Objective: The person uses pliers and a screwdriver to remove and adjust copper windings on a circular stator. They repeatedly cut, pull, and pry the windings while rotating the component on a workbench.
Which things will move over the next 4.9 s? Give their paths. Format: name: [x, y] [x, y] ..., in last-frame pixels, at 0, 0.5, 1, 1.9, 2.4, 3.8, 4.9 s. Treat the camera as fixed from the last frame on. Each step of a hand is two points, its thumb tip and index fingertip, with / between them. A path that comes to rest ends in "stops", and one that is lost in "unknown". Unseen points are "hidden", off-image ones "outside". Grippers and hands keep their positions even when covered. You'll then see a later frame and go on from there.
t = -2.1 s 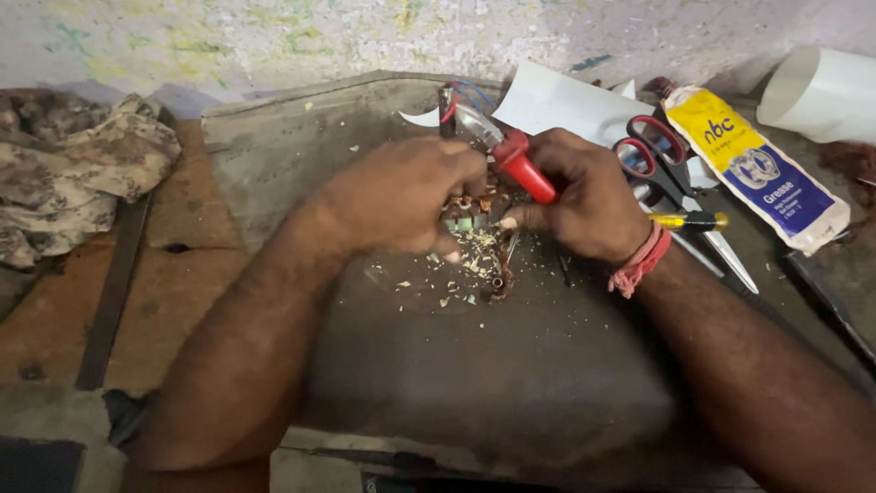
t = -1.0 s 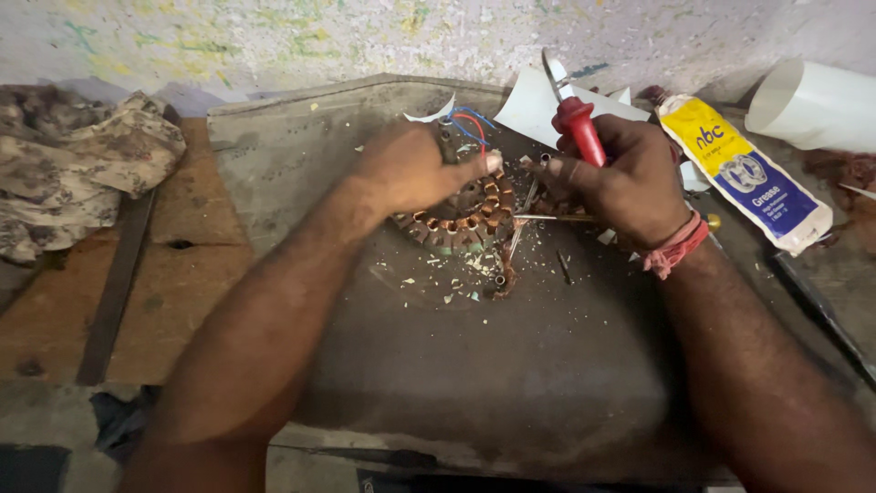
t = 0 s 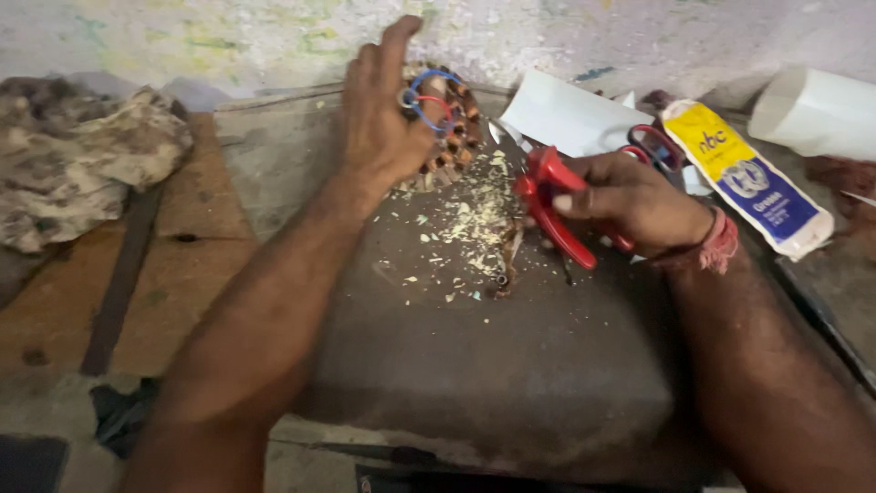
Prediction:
circular stator with copper windings: [430, 126] [415, 110] [419, 108] [419, 111] [417, 114] [414, 87] [405, 80]
red-handled cutting pliers: [550, 189] [566, 165] [526, 195] [517, 195] [511, 202] [503, 198] [509, 187]
left hand: [444, 81]/[411, 16] [420, 76]/[382, 8] [421, 80]/outside [423, 82]/[398, 8] [421, 88]/[400, 8] [416, 76]/outside [403, 67]/outside
right hand: [555, 203]/[536, 204] [564, 197]/[547, 182] [536, 227]/[521, 216] [513, 244]/[505, 220] [514, 244]/[505, 233] [490, 236]/[502, 215] [492, 216]/[500, 178]

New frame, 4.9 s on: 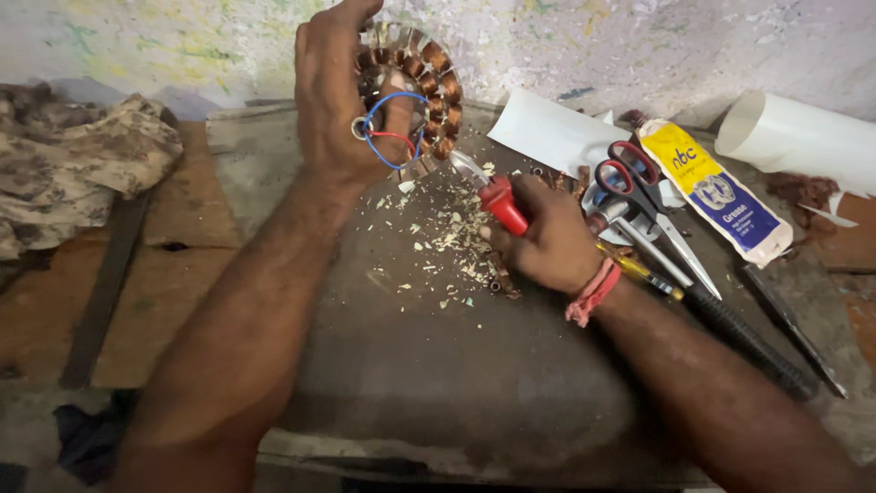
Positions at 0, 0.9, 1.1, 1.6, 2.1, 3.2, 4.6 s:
circular stator with copper windings: [402, 99] [411, 111] [411, 110] [419, 106] [415, 105] [411, 113] [400, 108]
left hand: [400, 86]/[368, 11] [408, 95]/[382, 14] [415, 109]/[388, 12] [428, 94]/[396, 17] [422, 96]/[388, 18] [412, 95]/[386, 16] [387, 74]/[376, 28]
right hand: [485, 231]/[492, 194] [504, 243]/[495, 233] [503, 242]/[497, 233] [504, 243]/[500, 234] [492, 240]/[494, 233] [505, 243]/[502, 243] [486, 235]/[496, 196]

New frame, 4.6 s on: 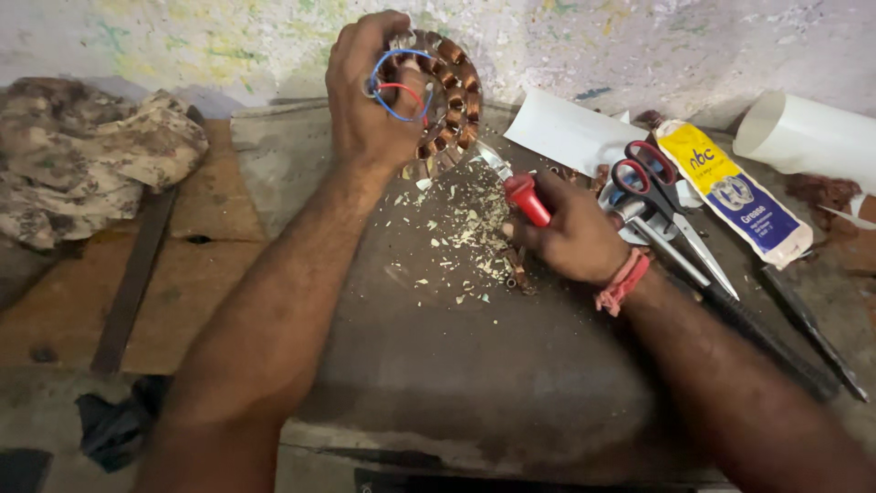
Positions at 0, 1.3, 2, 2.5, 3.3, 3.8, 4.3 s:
circular stator with copper windings: [424, 103] [436, 108] [443, 105] [453, 109] [449, 155] stops
red-handled cutting pliers: [524, 197] [527, 200] [522, 201] [529, 205] [536, 219] [582, 219] [560, 199]
left hand: [412, 69]/[403, 24] [468, 104]/[415, 14] [464, 91]/[434, 7] [483, 116]/[440, 10] [445, 111]/[442, 75] [452, 115]/[439, 113] [447, 121]/[444, 111]
right hand: [506, 230]/[516, 191] [525, 231]/[517, 230] [519, 230]/[509, 219] [511, 233]/[514, 208] [533, 255]/[558, 216] [559, 274]/[583, 234] [579, 231]/[570, 196]

